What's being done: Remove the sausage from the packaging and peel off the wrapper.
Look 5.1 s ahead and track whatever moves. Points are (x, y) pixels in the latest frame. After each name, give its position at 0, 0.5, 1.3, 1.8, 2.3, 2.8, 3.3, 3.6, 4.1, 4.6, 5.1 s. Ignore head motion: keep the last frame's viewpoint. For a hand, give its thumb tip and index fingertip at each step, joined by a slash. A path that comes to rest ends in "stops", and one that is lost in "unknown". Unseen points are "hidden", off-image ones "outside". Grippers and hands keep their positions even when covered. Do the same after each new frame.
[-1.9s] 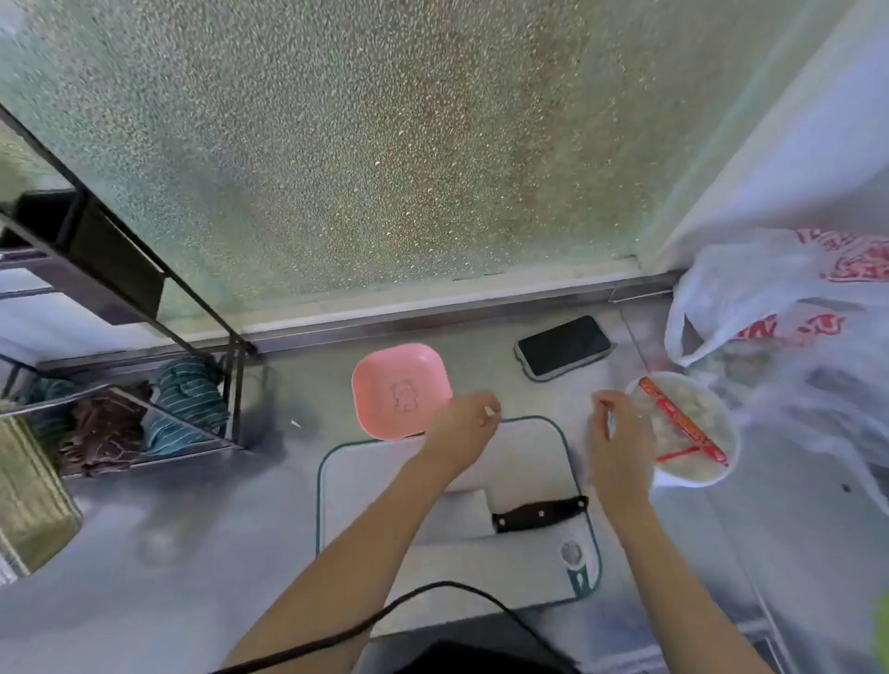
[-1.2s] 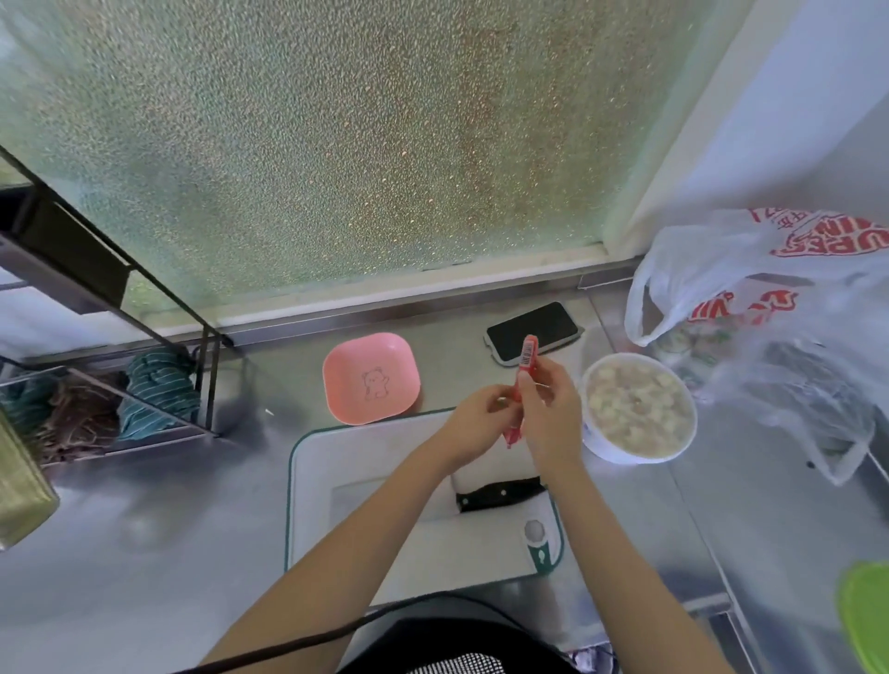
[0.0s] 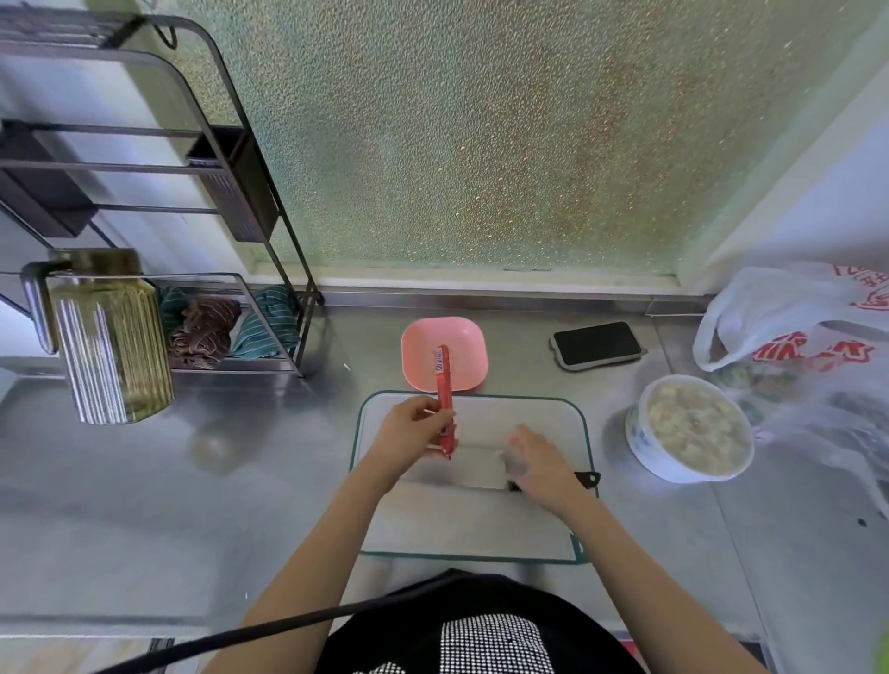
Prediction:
pink sausage: (444, 400) (453, 419) (475, 445) (475, 444) (486, 423) (488, 419) (489, 422) (484, 426) (484, 429) (482, 429) (476, 433)
red sausage wrapper: (444, 400) (453, 419) (475, 445) (475, 444) (486, 423) (488, 419) (489, 422) (485, 430) (484, 433) (484, 433) (476, 437)
cleaver with black handle: (493, 470) (531, 466) (557, 477) stops
left hand: (450, 414)/(453, 416) (465, 437)/(450, 422) (473, 429)/(480, 437) (468, 393)/(477, 393) (471, 424)/(487, 450) (488, 429)/(494, 436) (479, 420)/(480, 426) (469, 379)/(478, 378) (467, 384)/(478, 385) (469, 389)/(475, 386) (467, 391)/(469, 376)
right hand: (509, 466)/(507, 448) (570, 486)/(544, 461) (479, 407)/(484, 397) (473, 402)/(477, 392) (498, 376)/(506, 374) (494, 374)/(497, 367) (492, 384)/(488, 372) (485, 388)/(482, 378) (483, 390)/(481, 384) (483, 389)/(482, 386) (480, 390)/(475, 381)

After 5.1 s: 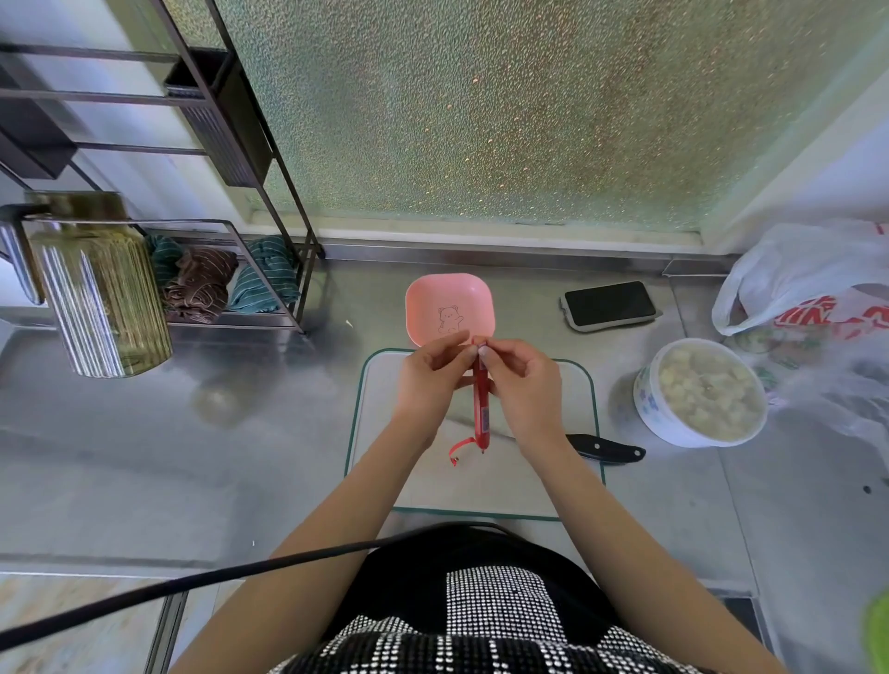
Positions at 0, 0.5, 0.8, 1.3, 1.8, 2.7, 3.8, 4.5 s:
pink sausage: (481, 395) (483, 397) (481, 397) (480, 396) (483, 401) (471, 403) (466, 378) (482, 365)
red sausage wrapper: (481, 399) (484, 403) (481, 401) (481, 402) (484, 407) (471, 406) (463, 385) (482, 368)
left hand: (472, 351)/(475, 335) (471, 351)/(477, 344) (470, 349)/(475, 344) (469, 351)/(471, 345) (473, 354)/(472, 352) (466, 356)/(478, 353) (465, 354)/(482, 377) (469, 354)/(480, 385)
right hand: (486, 350)/(481, 341) (484, 349)/(476, 338) (484, 347)/(475, 339) (481, 348)/(472, 339) (480, 350)/(472, 357) (479, 339)/(480, 358) (494, 352)/(483, 368) (502, 331)/(483, 349)

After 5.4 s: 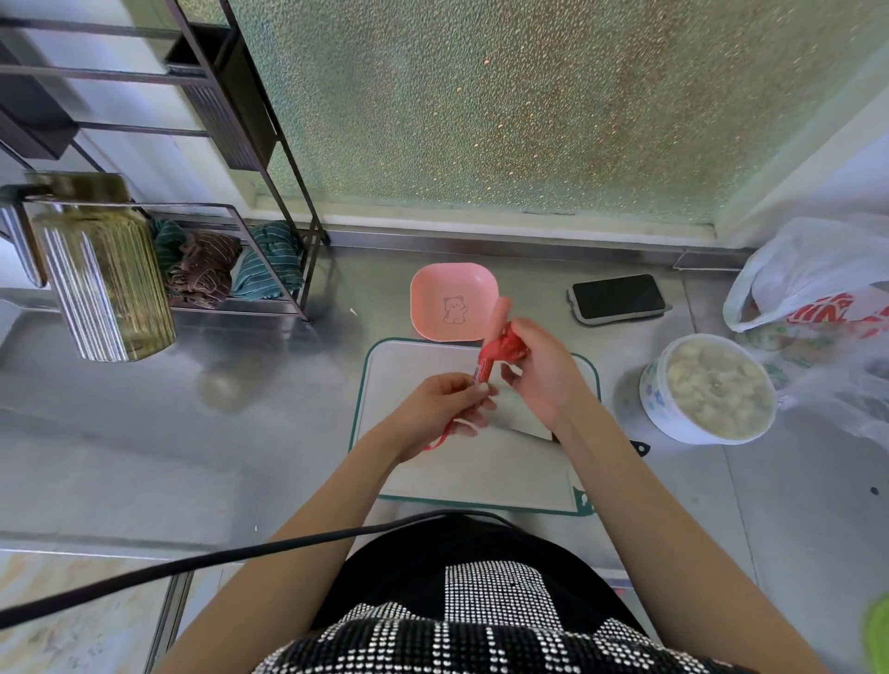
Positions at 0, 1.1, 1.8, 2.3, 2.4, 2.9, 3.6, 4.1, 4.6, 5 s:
pink sausage: (490, 347) (457, 348) (473, 386) (433, 377) (430, 386) (452, 352) (488, 352) (510, 380) (490, 376) (474, 373)
red sausage wrapper: (495, 356) (458, 366) (467, 393) (459, 382) (458, 383) (455, 377) (458, 374) (464, 397) (453, 404) (448, 407)
left hand: (485, 389)/(494, 395) (458, 366)/(475, 346) (459, 398)/(459, 413) (469, 390)/(468, 404) (469, 390)/(465, 401) (448, 371)/(457, 393) (452, 376)/(458, 400) (459, 391)/(459, 410) (446, 397)/(445, 415) (451, 414)/(486, 402)
right hand: (511, 323)/(506, 339) (483, 368)/(493, 388) (480, 367)/(489, 386) (476, 359)/(482, 381) (478, 356)/(483, 381) (470, 363)/(475, 386) (458, 379)/(460, 406) (464, 372)/(475, 404) (451, 382)/(464, 414) (448, 385)/(460, 419)

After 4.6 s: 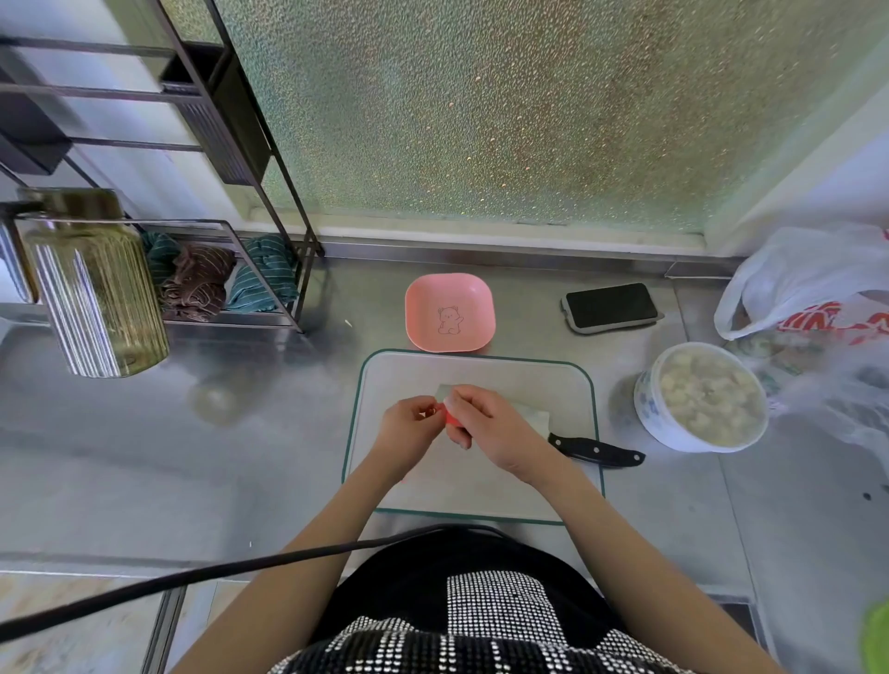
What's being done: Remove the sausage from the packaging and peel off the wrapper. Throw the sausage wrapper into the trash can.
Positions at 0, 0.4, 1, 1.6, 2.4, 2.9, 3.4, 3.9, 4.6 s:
pink sausage: (485, 388) (469, 385) (455, 392) (456, 393) (473, 385) (458, 430) (461, 435) stops
red sausage wrapper: (449, 416) (444, 419) (440, 443) (421, 423) (375, 425) (398, 409) (469, 439) (576, 476) (682, 638)
left hand: (441, 408)/(441, 427) (447, 426)/(482, 414) (442, 416)/(462, 384) (431, 431)/(437, 417) (406, 415)/(406, 414) (382, 410)/(393, 401) (442, 411)/(444, 401) (569, 449)/(574, 433) (544, 438)/(547, 437)
right hand: (446, 395)/(460, 427) (443, 398)/(456, 432) (432, 417)/(448, 448) (465, 384)/(458, 423) (489, 367)/(492, 370) (479, 420)/(491, 427) (472, 412)/(470, 391) (583, 439)/(590, 442) outside/(721, 667)

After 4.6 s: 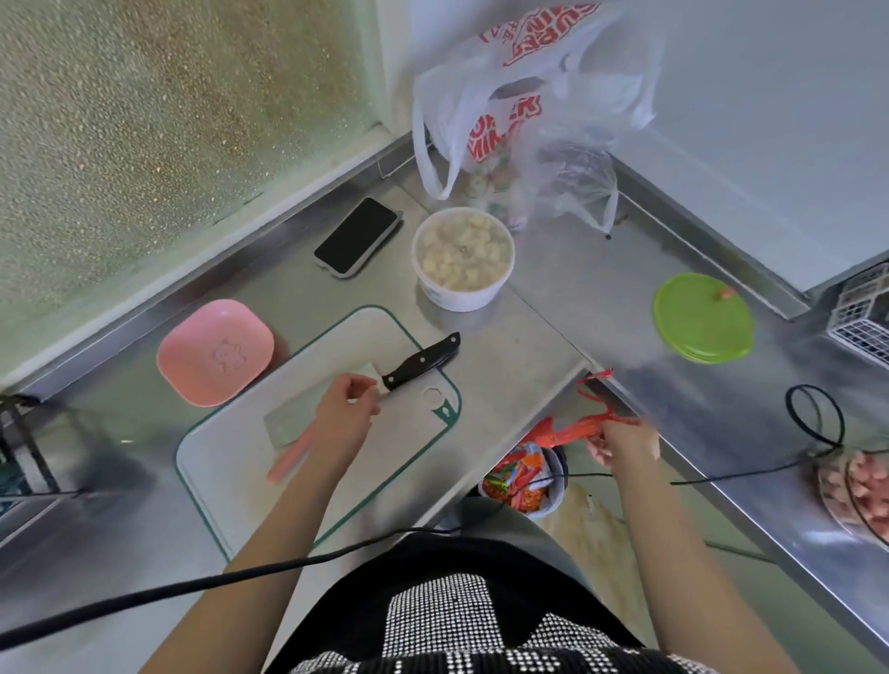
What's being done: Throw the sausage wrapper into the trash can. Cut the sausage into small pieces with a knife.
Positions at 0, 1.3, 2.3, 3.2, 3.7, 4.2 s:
pink sausage: (293, 453) (293, 453) (293, 441) (272, 441) (297, 419) (318, 400)
red sausage wrapper: (572, 429) (533, 485) hidden hidden hidden hidden
cleaver with black handle: (372, 385) (372, 385) (356, 390) (346, 373) (346, 383) (340, 386)
left hand: (373, 388)/(375, 385) (336, 427)/(340, 413) (291, 442)/(311, 411) (286, 472)/(299, 413) (319, 462)/(328, 408) (328, 456)/(335, 414)
right hand: (603, 437)/(603, 425) (563, 427)/(556, 429) (367, 409)/(352, 371) (370, 377)/(373, 379) (359, 390)/(350, 362) (354, 394)/(352, 371)

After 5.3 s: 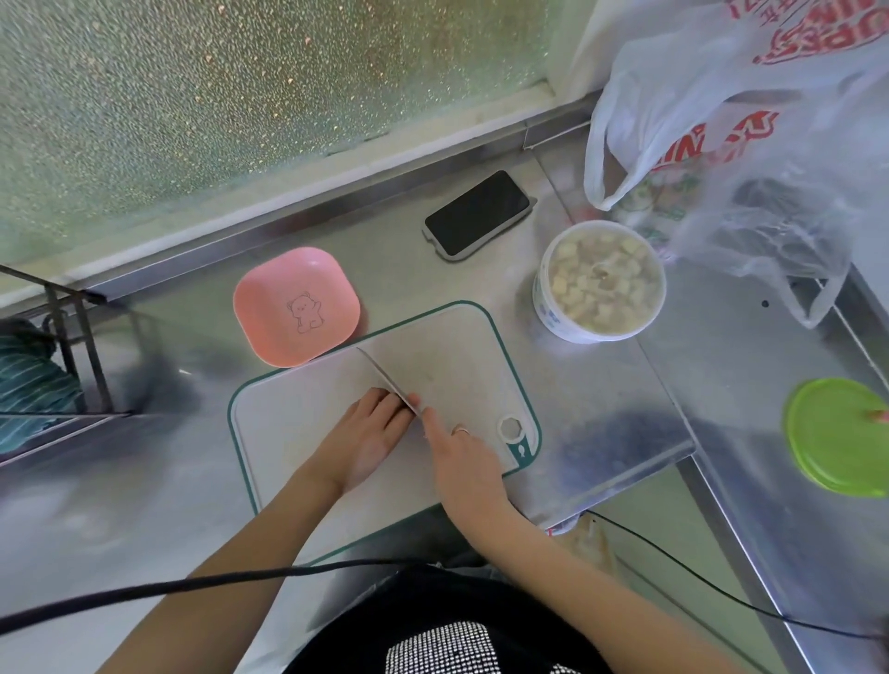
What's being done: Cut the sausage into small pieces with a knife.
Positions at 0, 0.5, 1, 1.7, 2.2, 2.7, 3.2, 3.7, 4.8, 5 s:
pink sausage: (413, 400) (404, 409) (401, 407) (400, 412) (399, 416) hidden hidden hidden (384, 432) (381, 433)
cleaver with black handle: (408, 404) (426, 404) (402, 410) (426, 404) (410, 413) (407, 420) (423, 410) (402, 427) (404, 425) (390, 431)
left hand: (398, 430)/(411, 396) (401, 423)/(401, 403) (386, 444)/(401, 402) (385, 445)/(397, 408) (380, 452)/(395, 406) (380, 454)/(393, 419) (380, 451)/(391, 421) (377, 457)/(388, 425) (366, 462)/(379, 423) (367, 470)/(377, 428)
right hand: (444, 483)/(427, 415) (440, 421)/(441, 383) (423, 445)/(415, 394) (454, 432)/(438, 381) (422, 435)/(423, 407) (421, 443)/(419, 406) (443, 431)/(433, 386) (416, 450)/(423, 407) (420, 446)/(424, 400) (401, 453)/(410, 413)

